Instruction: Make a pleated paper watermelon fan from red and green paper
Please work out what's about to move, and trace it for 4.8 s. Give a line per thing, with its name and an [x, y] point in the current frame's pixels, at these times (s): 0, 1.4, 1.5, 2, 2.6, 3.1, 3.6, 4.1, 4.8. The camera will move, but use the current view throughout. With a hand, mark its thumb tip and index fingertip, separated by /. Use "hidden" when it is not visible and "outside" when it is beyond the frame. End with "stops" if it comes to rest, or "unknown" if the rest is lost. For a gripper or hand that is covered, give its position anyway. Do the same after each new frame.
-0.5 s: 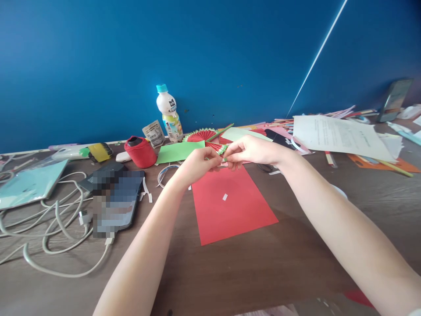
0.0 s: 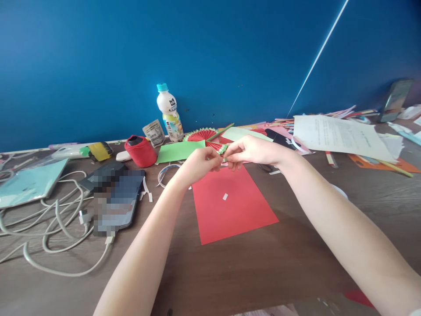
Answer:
left hand: [222, 160]/[220, 165] [219, 163]/[221, 163] [219, 163]/[222, 162] [221, 166]/[225, 159] [222, 165]/[225, 157] [221, 162]/[228, 149] [222, 160]/[223, 165] stops
right hand: [227, 164]/[225, 163] [225, 163]/[228, 163] [226, 162]/[227, 162] [228, 160]/[229, 161] [228, 159]/[229, 160] [231, 154]/[231, 154] [235, 162]/[233, 160] stops

